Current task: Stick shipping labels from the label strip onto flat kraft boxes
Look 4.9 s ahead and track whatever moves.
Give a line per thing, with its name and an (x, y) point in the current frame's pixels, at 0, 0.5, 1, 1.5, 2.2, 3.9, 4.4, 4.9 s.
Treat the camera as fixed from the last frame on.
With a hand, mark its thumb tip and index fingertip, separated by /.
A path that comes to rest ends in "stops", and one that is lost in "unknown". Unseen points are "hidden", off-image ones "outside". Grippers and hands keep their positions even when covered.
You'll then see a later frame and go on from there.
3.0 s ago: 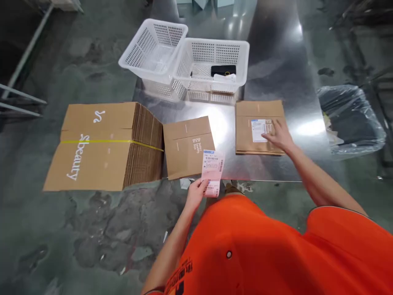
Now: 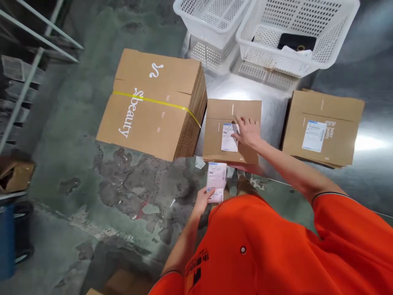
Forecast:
pink and white shipping label strip: (216, 182) (207, 154) (254, 162) (240, 169) (211, 174) hidden hidden (252, 180)
small flat kraft box: (232, 131) (231, 132) (274, 129) (323, 126) (323, 126) hidden hidden hidden
white shipping label: (230, 138) (229, 138) (269, 136) (318, 132) (318, 132) hidden hidden hidden
white shipping label: hidden hidden hidden hidden (228, 143) (320, 133) stops
left hand: (217, 186)/(216, 185) (209, 165)/(211, 162) (258, 172)/(253, 170) (242, 165)/(237, 160) (212, 181)/(212, 180) unknown
right hand: (231, 132)/(233, 119) (241, 148)/(243, 138) unknown

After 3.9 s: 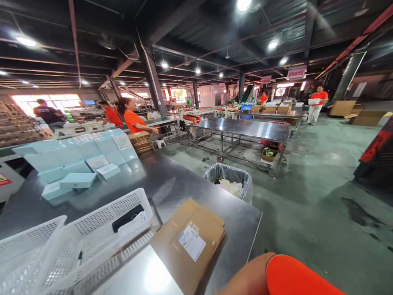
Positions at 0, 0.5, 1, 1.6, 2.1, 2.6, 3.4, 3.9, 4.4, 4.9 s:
small flat kraft box: hidden hidden outside outside outside (184, 243) (180, 247) (180, 247) (180, 247) hidden
small flat kraft box: hidden hidden hidden hidden hidden outside outside outside outside (172, 252)
white shipping label: hidden hidden hidden outside outside (190, 247) (187, 253) (187, 253) (187, 253) hidden
white shipping label: hidden hidden hidden hidden hidden hidden hidden outside outside (179, 255)

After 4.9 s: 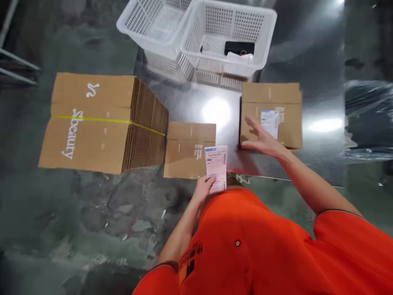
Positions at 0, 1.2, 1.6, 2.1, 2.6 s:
pink and white shipping label strip: (216, 169) (180, 197) (187, 183) (173, 198) (167, 171)
small flat kraft box: (271, 116) (256, 120) stops
white shipping label: (269, 124) (256, 130) stops
white shipping label: hidden hidden (189, 171) (184, 170) (189, 161)
left hand: (217, 178)/(217, 181) (180, 197)/(182, 182) (186, 189)/(187, 188) (163, 202)/(167, 201) (168, 174)/(168, 174)
right hand: (246, 144)/(249, 123) (181, 188)/(188, 188) (191, 165)/(193, 165) (177, 166)/(179, 153) (185, 165)/(185, 152)

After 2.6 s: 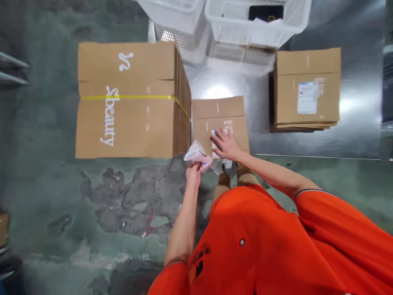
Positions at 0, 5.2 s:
pink and white shipping label strip: (198, 156) (281, 123)
left hand: (201, 158)/(199, 159) (285, 131)/(266, 127)
right hand: (216, 148)/(214, 135) (261, 99)/(254, 107)

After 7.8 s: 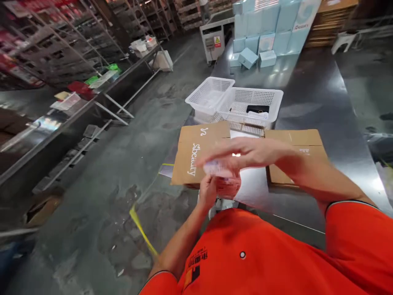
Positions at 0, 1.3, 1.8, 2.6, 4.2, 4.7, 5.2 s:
pink and white shipping label strip: hidden (202, 209) (173, 178) (229, 191) (189, 180) (178, 175) (190, 179)
flat kraft box with beauty logo: (200, 152) (200, 152) (205, 152) (299, 156) stops
flat kraft box with beauty logo: hidden hidden hidden (205, 154) (222, 150) (205, 149) (272, 115)
yellow plastic strap: (142, 232) (156, 185) stops
white shipping label: hidden (202, 159) (199, 158) (292, 165) stops
white shipping label: hidden hidden hidden hidden (226, 155) (203, 157) (270, 130)
right hand: (222, 162)/(209, 150) (201, 148)/(201, 136) (215, 164)/(219, 150) (259, 170)/(254, 152) (250, 157)/(254, 147) (229, 165)/(234, 150) (312, 151)/(320, 135)

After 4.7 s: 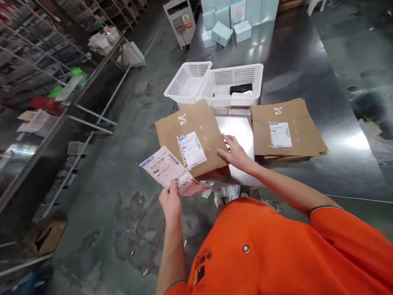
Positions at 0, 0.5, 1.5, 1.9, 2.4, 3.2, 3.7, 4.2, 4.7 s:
pink and white shipping label strip: (171, 173) (182, 174) (197, 186) (166, 192) (192, 171) (199, 192) (191, 193) (192, 176) (221, 176)
flat kraft box with beauty logo: (192, 141) (253, 90) (280, 133) (280, 133) (280, 133) hidden hidden hidden hidden
flat kraft box with beauty logo: hidden (193, 148) (193, 148) (193, 148) (218, 128) (281, 133) (281, 133) (281, 133) hidden
flat kraft box with beauty logo: hidden hidden hidden hidden (176, 154) (176, 154) (176, 154) (196, 144) (282, 128)
white shipping label: (192, 150) (253, 107) (278, 138) (278, 138) (278, 138) hidden hidden hidden hidden
white shipping label: hidden hidden (190, 171) (188, 158) (225, 127) (282, 134) (282, 134) (282, 134) hidden
white shipping label: hidden hidden hidden hidden hidden hidden (196, 150) (204, 146) (275, 127)
left hand: (175, 181)/(176, 180) (189, 181)/(191, 176) (193, 192)/(195, 196) (166, 197)/(171, 192) (199, 184)/(205, 176) (192, 186)/(193, 186) (192, 201)/(196, 204) (191, 190)/(193, 184) (222, 185)/(225, 189)
right hand: (219, 151)/(222, 135) (296, 119)/(302, 101) (188, 164)/(191, 163) (180, 155)/(179, 145) (246, 149)/(232, 138) (196, 183)/(200, 182) (192, 140)/(187, 126) (220, 145)/(223, 132) (266, 134)/(266, 114)

